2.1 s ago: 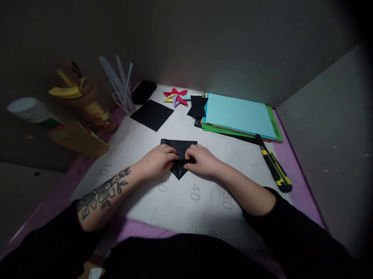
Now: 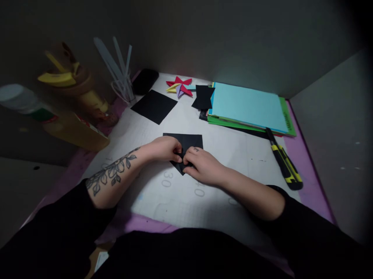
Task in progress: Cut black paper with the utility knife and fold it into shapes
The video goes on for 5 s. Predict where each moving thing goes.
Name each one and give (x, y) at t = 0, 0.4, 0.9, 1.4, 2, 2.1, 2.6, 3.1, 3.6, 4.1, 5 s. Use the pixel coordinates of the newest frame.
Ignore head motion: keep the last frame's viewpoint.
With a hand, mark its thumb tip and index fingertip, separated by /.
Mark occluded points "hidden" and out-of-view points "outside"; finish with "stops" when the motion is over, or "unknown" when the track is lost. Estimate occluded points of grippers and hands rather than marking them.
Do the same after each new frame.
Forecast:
left hand: (179, 160)/(178, 157) (180, 160)/(177, 156) (182, 161)/(177, 157) (181, 162)/(179, 155) (182, 160)/(178, 156) (181, 160)/(178, 156) (180, 160)/(177, 153) (180, 157)/(176, 148) (180, 156)/(176, 151) (178, 160)/(180, 158) (179, 166)/(179, 158)
right hand: (185, 169)/(186, 166) (185, 169)/(186, 167) (180, 176)/(185, 166) (194, 181)/(181, 175) (189, 182)/(180, 174) (189, 183)/(180, 173) (189, 182)/(180, 174) (189, 182)/(180, 174) (189, 182)/(179, 174) (194, 171)/(183, 164) (187, 152)/(189, 154)

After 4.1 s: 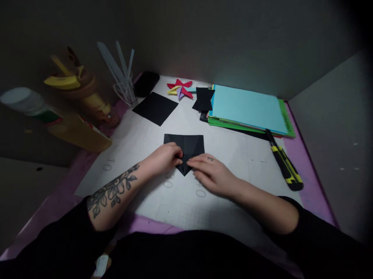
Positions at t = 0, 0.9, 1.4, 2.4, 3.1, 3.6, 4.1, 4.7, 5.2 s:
left hand: (179, 161)/(181, 159) (180, 166)/(181, 158) (182, 166)/(183, 157) (182, 164)/(184, 166) (184, 164)/(184, 168) (185, 164)/(183, 168) (182, 169)/(187, 165) (183, 169)/(187, 165) (184, 164)/(186, 166)
right hand: (195, 171)/(185, 164) (188, 153)/(190, 155) (188, 154)/(190, 156) (190, 153)/(190, 152) (194, 182)/(183, 174) (193, 183)/(180, 176) (196, 185)/(184, 180) (193, 183)/(183, 175) (190, 184)/(180, 175)

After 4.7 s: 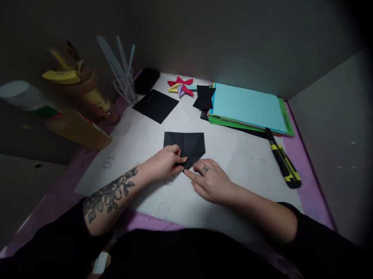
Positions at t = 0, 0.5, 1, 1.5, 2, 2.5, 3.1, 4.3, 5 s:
folded black paper: (185, 148) (185, 150) (185, 150) (185, 150) (185, 149) (184, 149) (185, 149) (190, 151) (203, 119)
left hand: (184, 168)/(187, 164) (184, 163)/(186, 165) (181, 162)/(187, 164) (182, 162)/(188, 164) (182, 162)/(186, 164) (183, 163)/(188, 164) (177, 159)/(178, 146) (177, 149)/(171, 139) (209, 136)/(206, 138)
right hand: (193, 182)/(184, 173) (191, 183)/(180, 174) (191, 184)/(181, 176) (202, 167)/(197, 160) (193, 175)/(192, 165) (189, 186)/(184, 176) (188, 186)/(182, 175) (198, 164)/(194, 150) (221, 141)/(235, 123)

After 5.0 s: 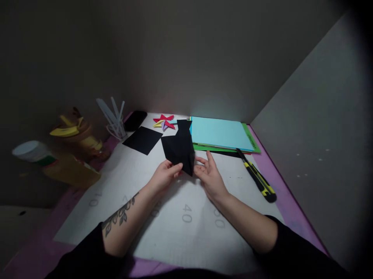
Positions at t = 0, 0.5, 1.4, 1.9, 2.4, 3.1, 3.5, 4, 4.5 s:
folded black paper: (180, 150) (189, 155) (188, 150) (191, 156) (193, 158) (195, 152) (199, 155) stops
left hand: (184, 164)/(184, 165) (187, 169)/(184, 166) (172, 161)/(173, 161) (167, 167)/(173, 157) (177, 165)/(176, 159) (191, 177)/(191, 168) (188, 174)/(189, 164) (191, 174)/(194, 169) (190, 175)/(185, 164)
right hand: (196, 167)/(209, 149) (193, 170)/(195, 159) (205, 163)/(207, 155) (201, 179)/(207, 160) (204, 173)/(200, 168) (191, 171)/(192, 171) (199, 164)/(201, 172) (193, 170)/(194, 174) (193, 169)/(195, 175)

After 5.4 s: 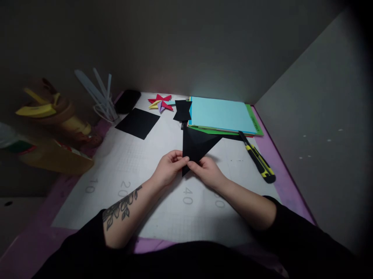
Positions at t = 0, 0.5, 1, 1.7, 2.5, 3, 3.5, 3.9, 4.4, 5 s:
folded black paper: (196, 145) (196, 146) (207, 141) (214, 139) (244, 180) (245, 181) (197, 194) (195, 191) (193, 190) (191, 193)
left hand: (191, 158)/(186, 157) (189, 162)/(188, 152) (196, 171)/(193, 163) (193, 159)/(197, 168) (199, 177)/(198, 175) (202, 189)/(203, 178) (188, 160)/(188, 153) (188, 159)/(192, 156) (189, 161)/(186, 160) (190, 162)/(185, 162)
right hand: (187, 162)/(183, 164) (188, 158)/(191, 160) (195, 151)/(200, 158) (202, 150)/(203, 153) (225, 182)/(223, 185) (228, 179)/(223, 183) (200, 159)/(189, 156) (190, 169)/(196, 170) (192, 168)/(200, 170) (191, 170)/(200, 171)

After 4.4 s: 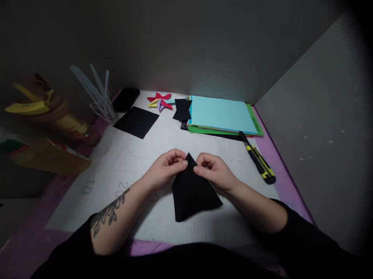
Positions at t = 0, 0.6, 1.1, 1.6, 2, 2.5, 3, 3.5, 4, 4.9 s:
folded black paper: (193, 192) (191, 194) (193, 196) (190, 197) (187, 201) (183, 200) (188, 196) (186, 194) stops
left hand: (189, 162)/(186, 161) (190, 163)/(185, 162) (185, 160)/(184, 163) (185, 160)/(185, 160) (189, 164)/(189, 166) (190, 163)/(189, 166) (183, 183)/(186, 164) (174, 181)/(184, 170) (179, 179)/(185, 170) (180, 180)/(188, 171)
right hand: (192, 169)/(201, 171) (191, 171)/(200, 172) (190, 174)/(200, 175) (190, 171)/(197, 173) (191, 166)/(193, 171) (189, 169)/(196, 174) (192, 172)/(188, 169) (190, 186)/(184, 180) stops

